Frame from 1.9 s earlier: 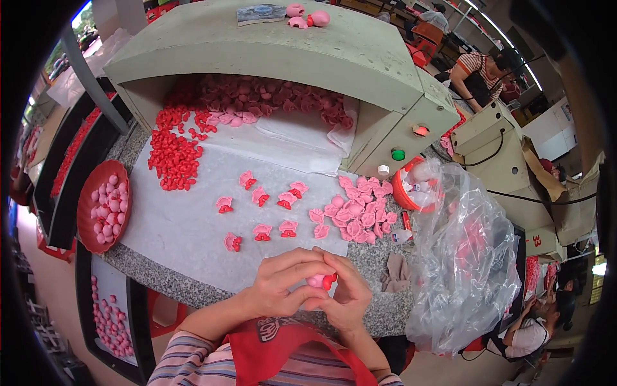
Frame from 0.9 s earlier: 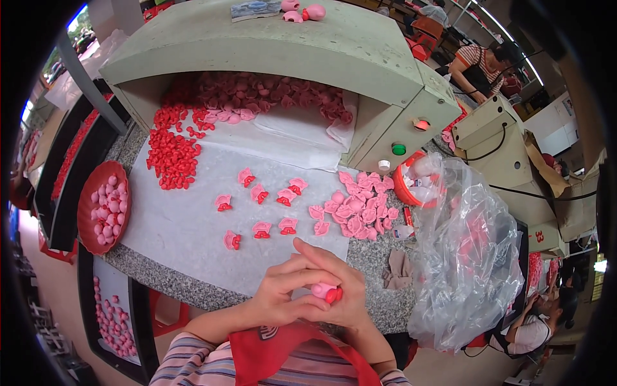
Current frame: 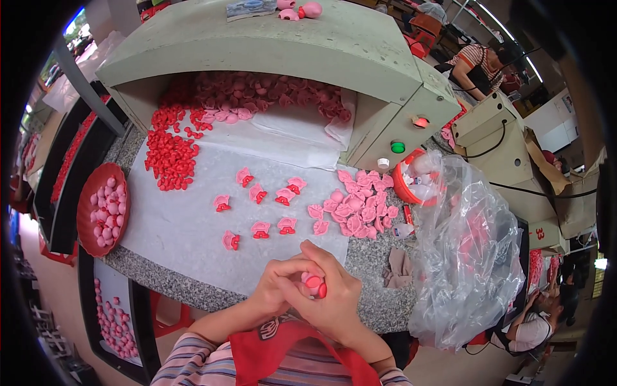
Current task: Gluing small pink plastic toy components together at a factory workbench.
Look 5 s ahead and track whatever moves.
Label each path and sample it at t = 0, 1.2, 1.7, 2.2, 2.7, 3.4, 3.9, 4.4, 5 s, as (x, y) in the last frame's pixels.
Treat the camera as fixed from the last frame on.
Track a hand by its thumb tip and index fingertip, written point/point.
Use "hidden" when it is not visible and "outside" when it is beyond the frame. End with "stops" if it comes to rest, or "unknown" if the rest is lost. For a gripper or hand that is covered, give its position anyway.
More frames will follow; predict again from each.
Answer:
round pink toy figure with red feet: (314, 284) (309, 284) (313, 285) (308, 282) (307, 279) (307, 283) (303, 304) (303, 289) (305, 283)
left hand: (311, 286)/(320, 273) (302, 282)/(325, 272) (309, 284)/(329, 277) (303, 281)/(324, 275) (298, 273)/(322, 272) (299, 279)/(324, 269) (293, 315)/(321, 296) (305, 312)/(315, 279) (307, 291)/(314, 272)
right hand: (282, 283)/(306, 248) (319, 291)/(296, 252) (322, 293)/(298, 254) (318, 288)/(297, 249) (315, 284)/(297, 254) (313, 289)/(297, 258) (315, 313)/(289, 287) (321, 302)/(322, 270) (302, 298)/(316, 285)

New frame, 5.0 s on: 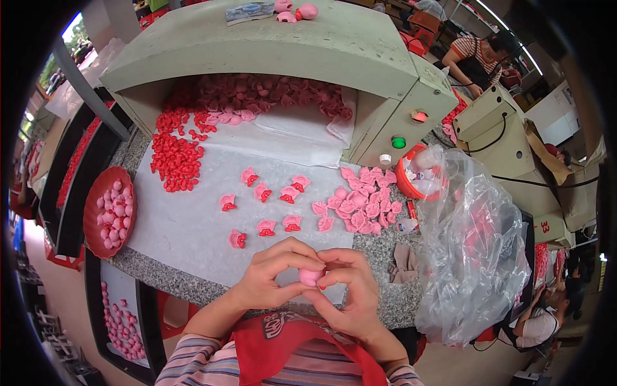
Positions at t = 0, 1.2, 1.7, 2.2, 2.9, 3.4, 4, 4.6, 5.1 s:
round pink toy figure with red feet: (310, 277) (319, 271) (312, 271) (308, 267) (311, 263) (312, 268) (318, 258) (317, 265) (308, 256)
left hand: (312, 285)/(318, 266) (318, 287)/(319, 256) (309, 286)/(315, 255) (296, 270)/(314, 252) (317, 278)/(312, 247) (312, 271)/(310, 252) (316, 265)/(320, 243) (316, 264)/(315, 252) (313, 267)/(314, 236)
right hand: (307, 292)/(321, 279) (325, 280)/(327, 261) (319, 285)/(322, 262) (308, 278)/(321, 263) (317, 284)/(323, 244) (314, 277)/(312, 245) (326, 273)/(329, 243) (319, 271)/(322, 255) (363, 261)/(370, 246)

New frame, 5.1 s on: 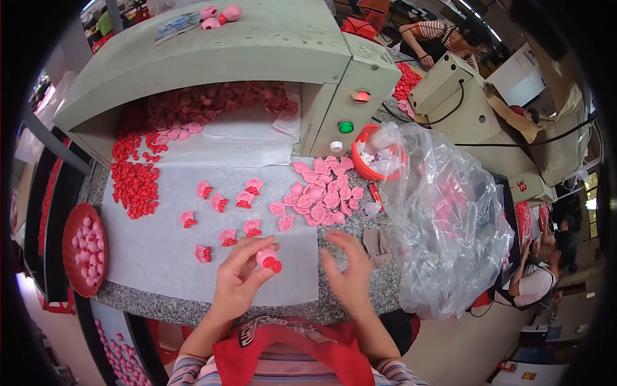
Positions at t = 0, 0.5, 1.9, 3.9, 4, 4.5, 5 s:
round pink toy figure with red feet: (268, 260) (277, 265) (296, 270) hidden hidden hidden hidden
pink toy half-shell with red feet: (203, 189) (203, 189) (203, 189) (281, 255) stops
small white glue bottle: (372, 208) (372, 208) (372, 208) (349, 241) (336, 253) (313, 290) (305, 305)
small flat red piece: hidden (408, 251) (319, 275) (403, 240) stops
left hand: (275, 270)/(271, 239) (261, 264)/(282, 247) (287, 276)/(293, 253) (261, 241)/(283, 235) (259, 245)/(280, 235) (256, 252)/(274, 235) (258, 254)/(278, 236)
right hand: (329, 254)/(333, 239) (424, 233)/(434, 223) (321, 275)/(323, 269) (347, 242)/(357, 229) (333, 263)/(342, 244) (310, 295)/(330, 268) (304, 303)/(312, 284)

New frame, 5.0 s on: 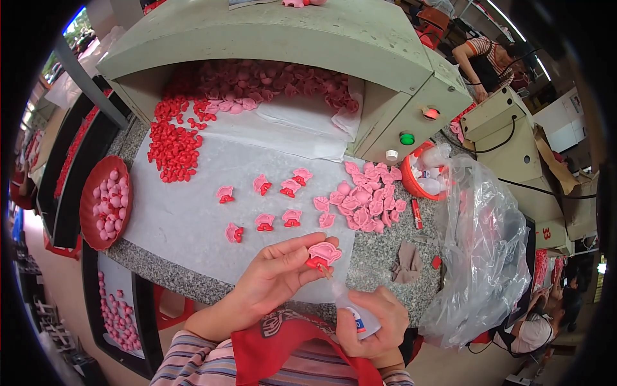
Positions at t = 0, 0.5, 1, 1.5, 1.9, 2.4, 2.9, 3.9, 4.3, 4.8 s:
small white glue bottle: (356, 313) (355, 313) (357, 314) (361, 315) (362, 314) (363, 312) (372, 311) (383, 305) (373, 311) (369, 311)

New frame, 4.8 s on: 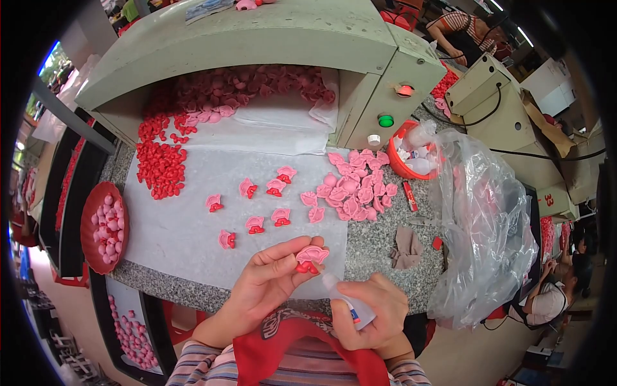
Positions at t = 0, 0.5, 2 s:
small white glue bottle: (351, 305) (368, 303) hidden
right hand: (335, 299)/(347, 282) (356, 298)/(366, 284) unknown

